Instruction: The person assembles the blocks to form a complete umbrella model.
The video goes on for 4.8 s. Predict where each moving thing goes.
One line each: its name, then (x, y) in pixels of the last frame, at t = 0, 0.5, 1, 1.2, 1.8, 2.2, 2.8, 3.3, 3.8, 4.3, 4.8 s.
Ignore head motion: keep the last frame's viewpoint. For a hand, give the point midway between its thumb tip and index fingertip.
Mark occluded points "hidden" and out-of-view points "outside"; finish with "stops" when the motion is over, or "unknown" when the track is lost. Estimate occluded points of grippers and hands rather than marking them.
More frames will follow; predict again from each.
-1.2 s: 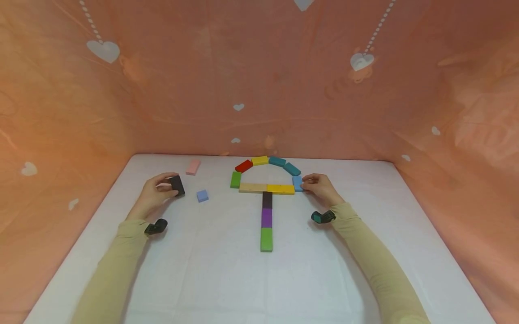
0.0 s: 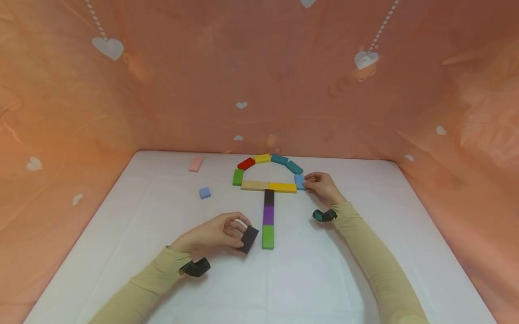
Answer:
dark gray rectangular block: (248, 239) (258, 263) (258, 262) (256, 259) (256, 260) (260, 261) stops
left hand: (243, 235) (251, 259) (252, 257) (249, 256) (250, 260) (252, 261) (254, 263) (253, 261) (225, 204) (190, 167) (190, 165)

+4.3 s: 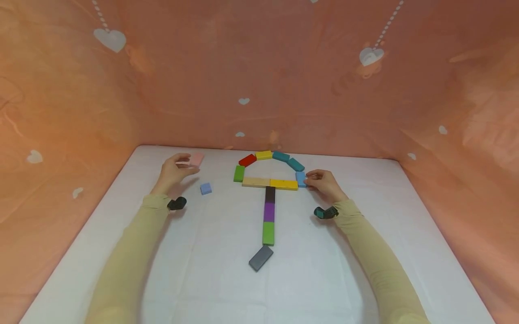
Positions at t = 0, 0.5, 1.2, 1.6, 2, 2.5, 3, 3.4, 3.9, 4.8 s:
pink rectangular block: (197, 159) (196, 159) (198, 160) (200, 162) (200, 164) (200, 164) (211, 170) (222, 191) (230, 228) (236, 253)
left hand: (191, 163) (191, 162) (191, 163) (192, 164) (192, 166) (196, 164) (206, 169) (215, 189) (223, 224) (232, 248)

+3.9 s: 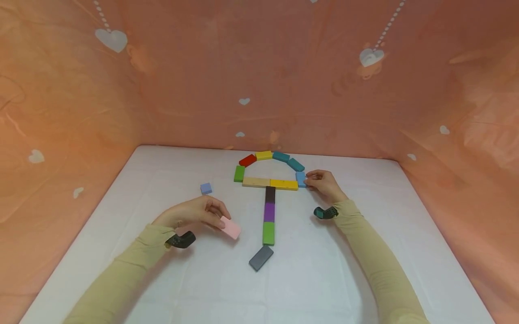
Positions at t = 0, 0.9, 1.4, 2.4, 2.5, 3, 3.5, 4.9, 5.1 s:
pink rectangular block: (230, 228) (236, 252) (236, 252) (236, 259) stops
left hand: (224, 223) (232, 247) (229, 249) (228, 256) (228, 256) (229, 258) (231, 254) (201, 183) (200, 183)

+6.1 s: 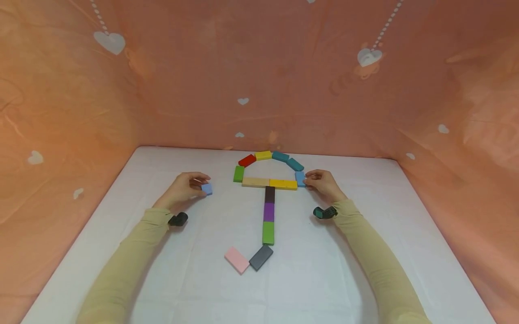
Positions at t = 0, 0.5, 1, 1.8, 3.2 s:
small blue square block: (207, 189) (209, 193) (217, 211) (222, 231) (228, 240)
left hand: (204, 187) (207, 193) (215, 211) (220, 232) (224, 240)

